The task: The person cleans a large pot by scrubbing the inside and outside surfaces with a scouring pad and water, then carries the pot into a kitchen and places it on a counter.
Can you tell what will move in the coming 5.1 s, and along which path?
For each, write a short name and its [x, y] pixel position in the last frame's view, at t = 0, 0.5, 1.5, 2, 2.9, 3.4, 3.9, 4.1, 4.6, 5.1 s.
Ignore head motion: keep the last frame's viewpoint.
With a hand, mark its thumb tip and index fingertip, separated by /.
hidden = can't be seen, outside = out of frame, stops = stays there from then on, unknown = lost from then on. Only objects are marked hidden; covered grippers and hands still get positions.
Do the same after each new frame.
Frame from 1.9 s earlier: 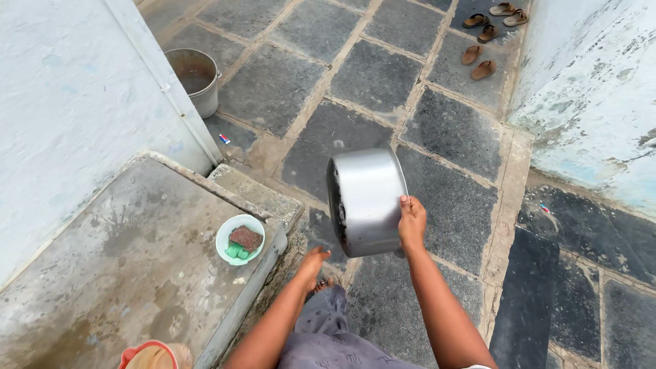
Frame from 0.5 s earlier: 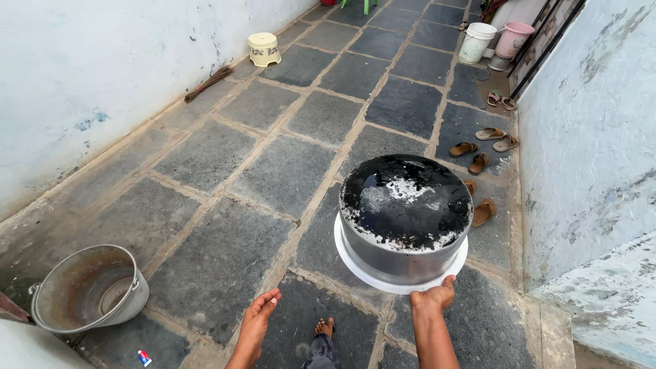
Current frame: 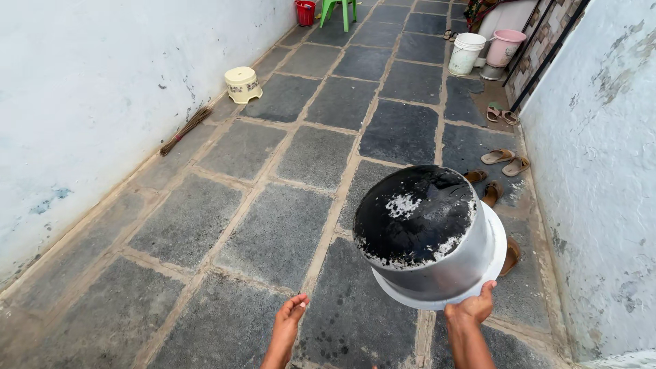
large aluminium pot: [427, 236] [429, 143] [379, 63] [374, 32] [370, 5] outside outside outside outside outside
left hand: [303, 306]/[305, 297] [331, 184]/[331, 184] [315, 77]/[316, 80] [323, 31]/[323, 30] outside outside outside outside outside outside
right hand: [496, 286]/[480, 273] [473, 159]/[460, 159] [382, 64]/[389, 65] [376, 31]/[381, 33] outside/[378, 1] outside outside outside outside outside

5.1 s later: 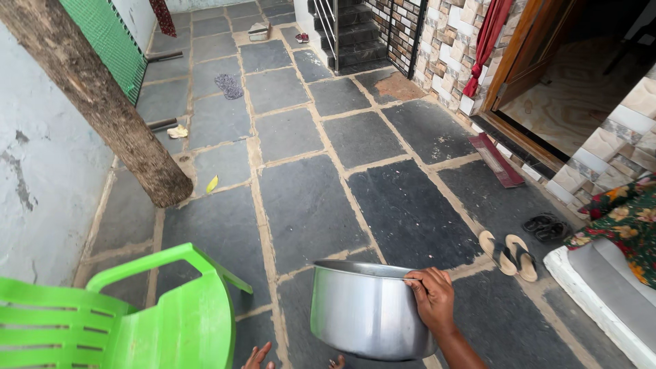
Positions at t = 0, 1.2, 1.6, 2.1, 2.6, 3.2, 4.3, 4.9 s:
large aluminium pot: [373, 310] [292, 78] [302, 48] [334, 46] [328, 5] [356, 10] outside outside
left hand: [279, 345]/[275, 340] [252, 126]/[252, 128] [260, 65]/[262, 66] [296, 39]/[298, 42] [302, 22]/[304, 25] outside/[335, 0] outside outside
right hand: [405, 278]/[407, 277] [310, 65]/[313, 67] [312, 41]/[313, 42] [342, 40]/[344, 41] outside/[339, 2] [373, 4]/[372, 6] outside outside

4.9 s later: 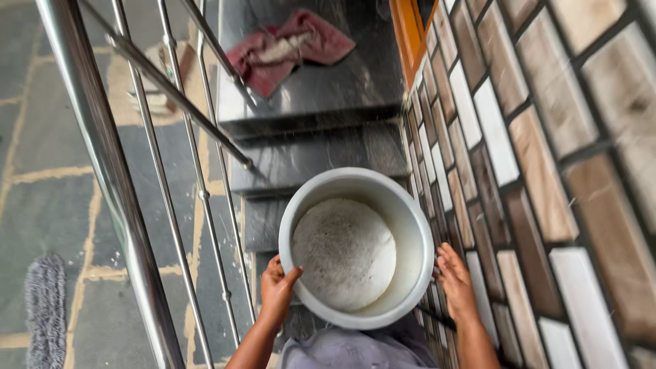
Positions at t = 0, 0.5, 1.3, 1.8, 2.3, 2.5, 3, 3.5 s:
large aluminium pot: [356, 247] [358, 198] [293, 81] outside outside outside outside outside
left hand: [299, 269]/[299, 271] [296, 231]/[298, 232] [227, 107]/[215, 107] [209, 25]/[195, 31] outside outside outside outside
right hand: [438, 261]/[445, 245] [431, 170]/[430, 156] [368, 56]/[368, 50] outside outside outside outside outside

